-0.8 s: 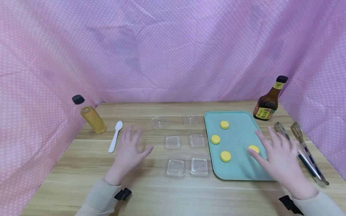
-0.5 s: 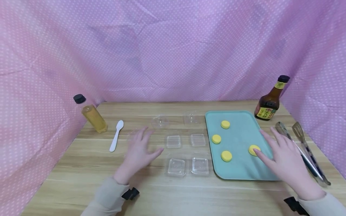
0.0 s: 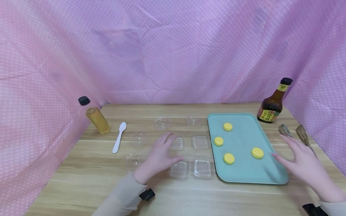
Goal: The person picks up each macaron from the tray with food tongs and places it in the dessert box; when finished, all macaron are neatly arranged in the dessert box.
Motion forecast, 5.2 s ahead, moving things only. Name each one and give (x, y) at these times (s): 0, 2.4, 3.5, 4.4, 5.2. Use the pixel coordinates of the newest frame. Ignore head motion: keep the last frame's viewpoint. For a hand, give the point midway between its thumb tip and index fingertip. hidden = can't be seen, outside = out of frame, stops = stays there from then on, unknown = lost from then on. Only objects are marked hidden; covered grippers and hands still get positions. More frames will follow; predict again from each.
metal food tongs: (301, 144) (307, 154) (309, 149) (305, 142) (303, 147)
left hand: (180, 148) (203, 167) stops
right hand: (279, 144) (305, 149) (316, 148) (304, 144) (300, 151)

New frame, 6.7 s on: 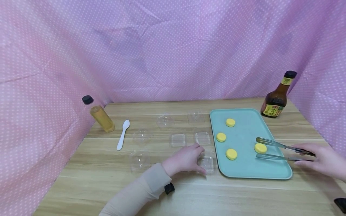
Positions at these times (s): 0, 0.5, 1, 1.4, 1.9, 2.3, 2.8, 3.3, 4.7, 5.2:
metal food tongs: (301, 155) (301, 155) (300, 154) (300, 154) (301, 153) (298, 152) (294, 151) (286, 151) (253, 153) (247, 154)
yellow macaron: (261, 148) (261, 148) (260, 148) (260, 149) (259, 149) (256, 148) (252, 147) (243, 150) (216, 158) (211, 160)
right hand: (297, 158) (298, 158) (297, 157) (296, 157) (296, 157) (294, 156) (292, 154) (280, 156) (247, 158) (241, 159)

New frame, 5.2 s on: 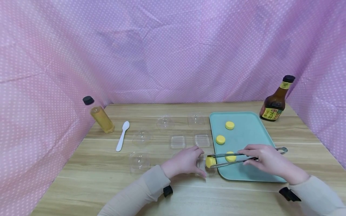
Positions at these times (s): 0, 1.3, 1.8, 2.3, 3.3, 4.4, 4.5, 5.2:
metal food tongs: (247, 156) (247, 156) (248, 156) (248, 157) (247, 156) (251, 152) (251, 150) (258, 141)
yellow macaron: (211, 162) (203, 167) stops
left hand: (205, 167) (204, 169) (203, 155) (199, 142) (201, 139) (200, 142) stops
right hand: (241, 161) (242, 160) (242, 160) (242, 161) (241, 161) (245, 154) (246, 153) (253, 142)

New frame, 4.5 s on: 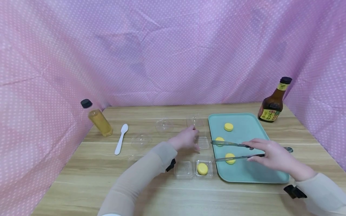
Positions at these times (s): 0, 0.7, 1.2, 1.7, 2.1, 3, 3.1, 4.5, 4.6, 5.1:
metal food tongs: (250, 151) (257, 142) (256, 142) (254, 142) (252, 141) (252, 142) (252, 142) (252, 140) (252, 139) (251, 136)
right hand: (246, 154) (252, 144) (251, 143) (249, 143) (247, 143) (246, 144) (246, 144) (247, 141) (246, 141) (245, 137)

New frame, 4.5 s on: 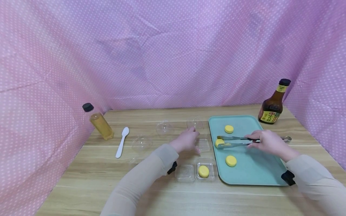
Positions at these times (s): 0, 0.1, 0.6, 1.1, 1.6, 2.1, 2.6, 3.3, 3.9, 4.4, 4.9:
metal food tongs: (252, 142) (252, 141) (251, 138) (246, 134) (240, 134) (236, 136) stops
yellow macaron: (220, 143) (219, 142) (218, 139) (212, 137) (208, 137) (206, 139) (203, 140) (203, 143) stops
left hand: (199, 146) (199, 145) (199, 145) (199, 146) (199, 145) (199, 145) (200, 145) (200, 144) (200, 143) (187, 136) (176, 141)
right hand: (247, 143) (247, 142) (245, 139) (240, 137) (234, 137) (231, 138) stops

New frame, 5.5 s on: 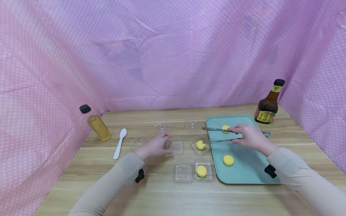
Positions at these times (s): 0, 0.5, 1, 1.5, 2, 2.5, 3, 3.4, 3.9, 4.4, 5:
metal food tongs: (236, 136) (240, 134) (247, 131) (253, 131) (255, 132) (255, 132) (255, 132) (255, 132) (255, 130) (253, 128) (243, 128)
yellow macaron: (226, 129) (226, 129) (226, 129) (226, 129) (226, 129) (226, 129) (226, 129) (226, 128) (225, 126) (222, 125) (212, 126)
right hand: (230, 137) (235, 135) (243, 132) (249, 131) (249, 132) (249, 132) (250, 133) (250, 132) (249, 130) (246, 129) (238, 129)

